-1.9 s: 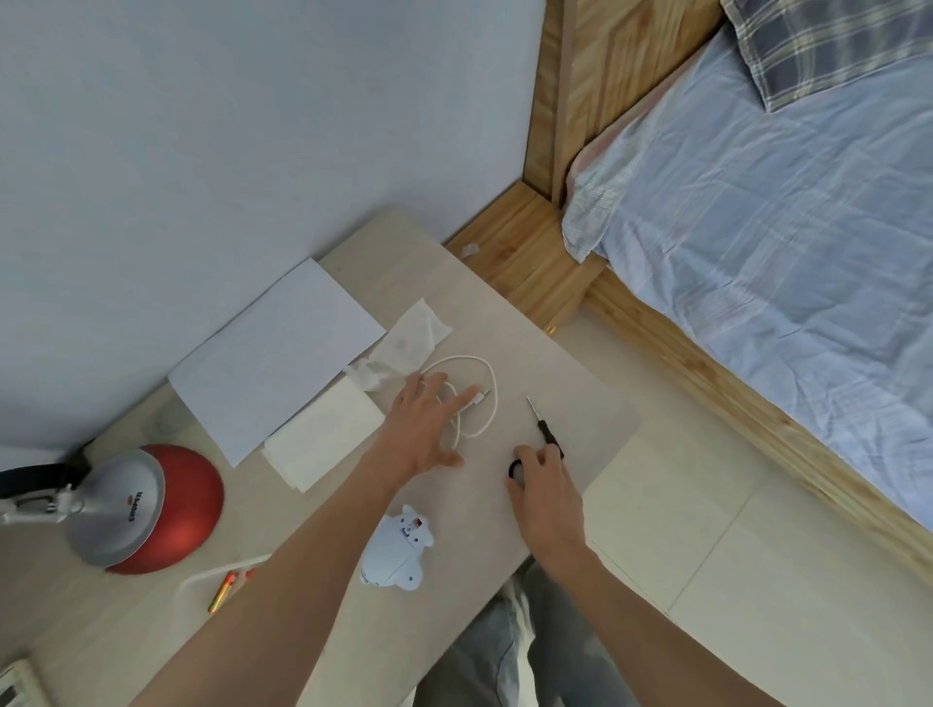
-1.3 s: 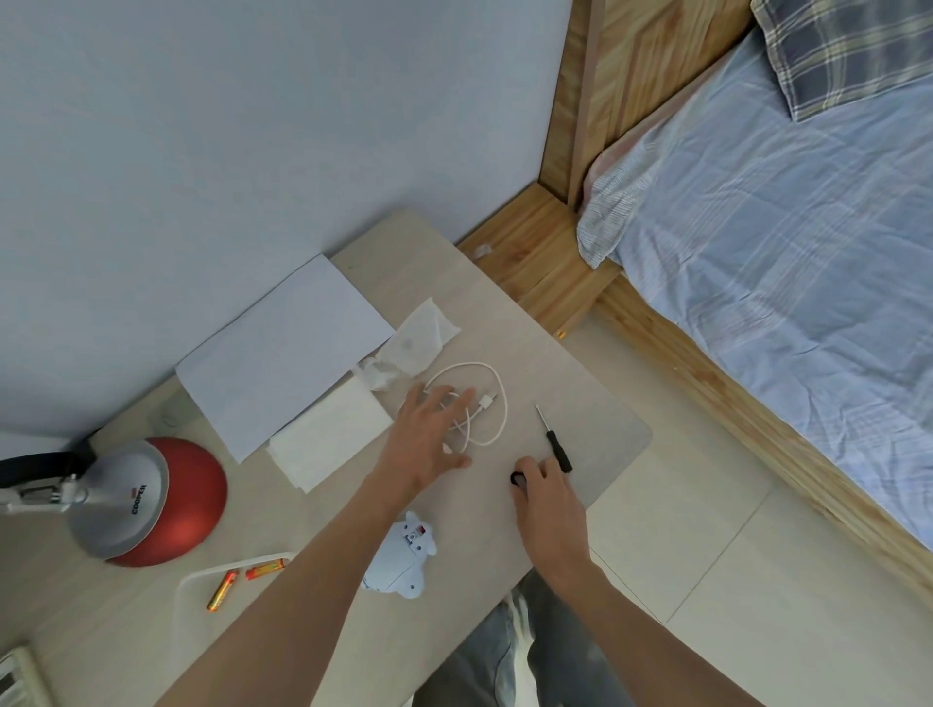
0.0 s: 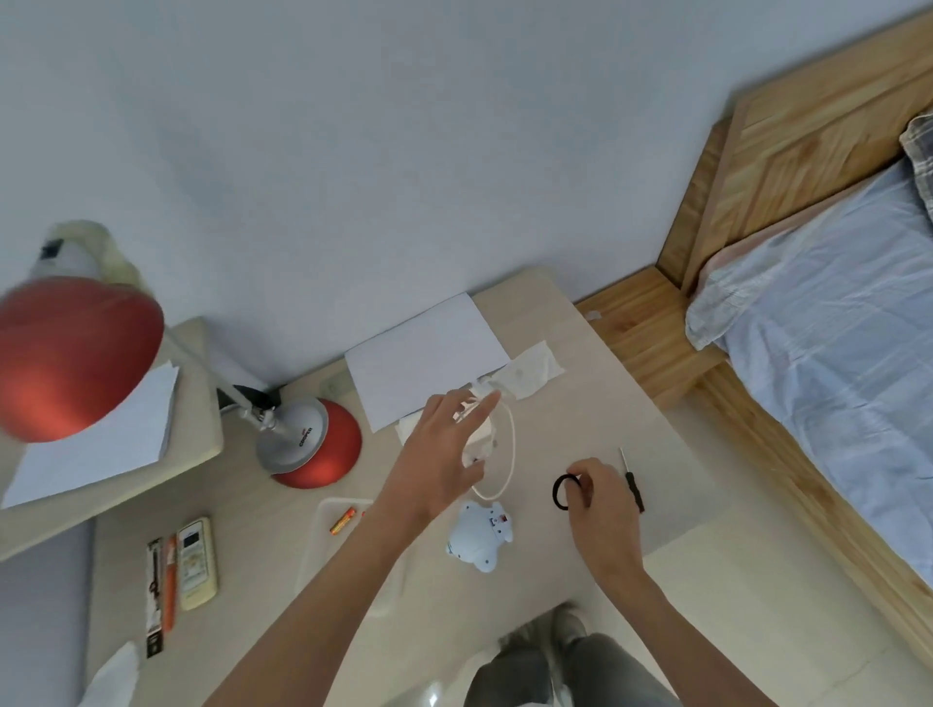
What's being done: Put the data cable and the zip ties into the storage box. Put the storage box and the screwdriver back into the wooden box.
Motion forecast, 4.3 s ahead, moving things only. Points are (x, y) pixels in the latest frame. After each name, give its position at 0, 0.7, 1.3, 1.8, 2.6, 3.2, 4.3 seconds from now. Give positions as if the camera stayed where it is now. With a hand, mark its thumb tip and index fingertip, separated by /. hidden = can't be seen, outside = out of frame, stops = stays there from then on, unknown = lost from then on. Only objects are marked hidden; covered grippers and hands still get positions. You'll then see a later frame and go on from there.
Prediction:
white data cable: (487, 445) (294, 552) (323, 561) (345, 556) (334, 577) (334, 577) (335, 561)
black coiled tie: (567, 491) (417, 534) (392, 559) (396, 537) stops
small black screwdriver: (631, 484) (631, 484) (631, 484) (631, 484) (631, 484) (631, 484) (613, 467)
left hand: (477, 462)/(492, 393) (328, 552)/(321, 475) (350, 572)/(350, 500) (375, 581)/(372, 510) (360, 537)/(328, 484) (351, 579)/(316, 548) (349, 597)/(327, 556)
right hand: (572, 482)/(568, 474) (419, 527)/(411, 522) (394, 554)/(391, 551) (394, 553)/(391, 542) (435, 516)/(441, 466) (622, 500)/(623, 462) (628, 508)/(614, 473)

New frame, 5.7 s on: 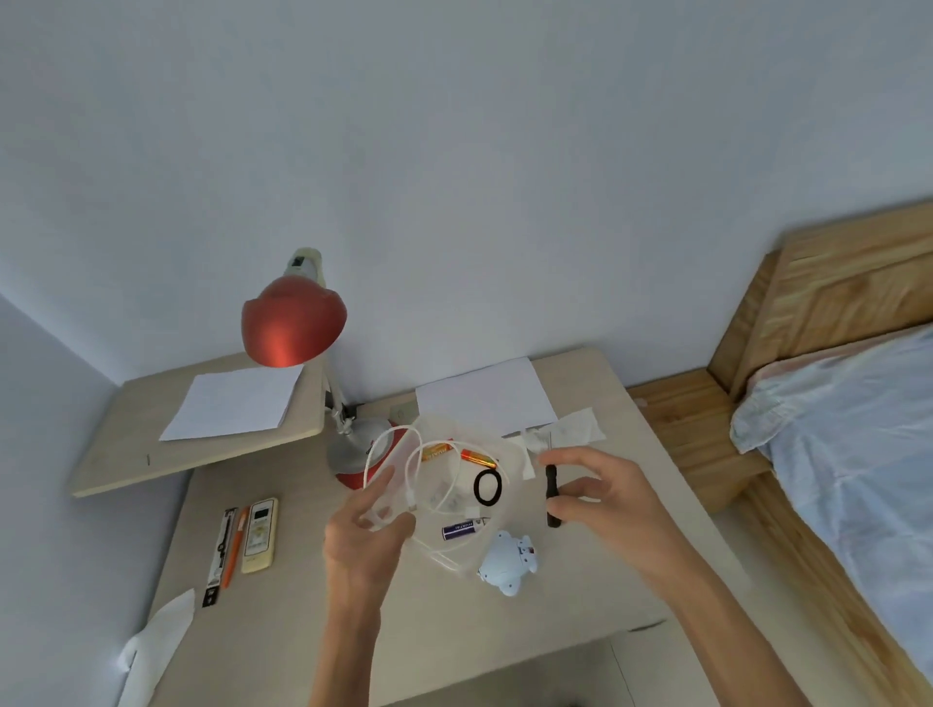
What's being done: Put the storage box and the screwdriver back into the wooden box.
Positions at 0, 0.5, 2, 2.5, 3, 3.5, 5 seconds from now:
white data cable: (420, 474) (543, 509) hidden hidden hidden hidden hidden
black coiled tie: (487, 487) (593, 516) hidden hidden hidden hidden hidden
clear plastic storage box: (452, 494) (551, 510) hidden hidden hidden hidden hidden
small black screwdriver: (553, 488) (704, 605) hidden hidden hidden hidden hidden
left hand: (412, 522)/(398, 466) (490, 513)/(496, 448) unknown
right hand: (554, 505)/(540, 461) (681, 615)/(705, 540) unknown

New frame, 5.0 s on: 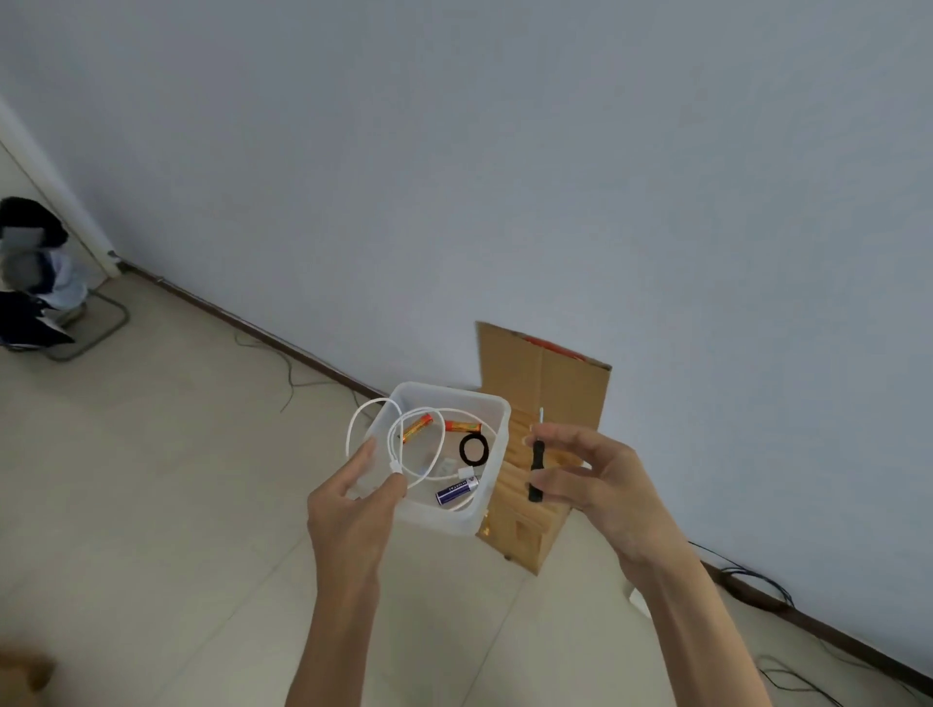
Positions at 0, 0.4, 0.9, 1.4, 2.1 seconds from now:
white data cable: (407, 445) (418, 333) (452, 351) (478, 412) (484, 426)
black coiled tie: (474, 449) (461, 341) (478, 358) (500, 415) (504, 426)
clear plastic storage box: (434, 456) (438, 344) (462, 357) (487, 415) (491, 428)
small black screwdriver: (538, 461) (496, 359) (503, 398) (521, 456) (524, 468)
left hand: (405, 470)/(375, 433) (416, 348)/(404, 325) (447, 364)/(444, 341) (478, 424)/(468, 407) (485, 442)/(481, 421)
right hand: (535, 478)/(533, 436) (492, 369)/(498, 345) (496, 403)/(506, 387) (519, 462)/(525, 448) (520, 478)/(524, 467)

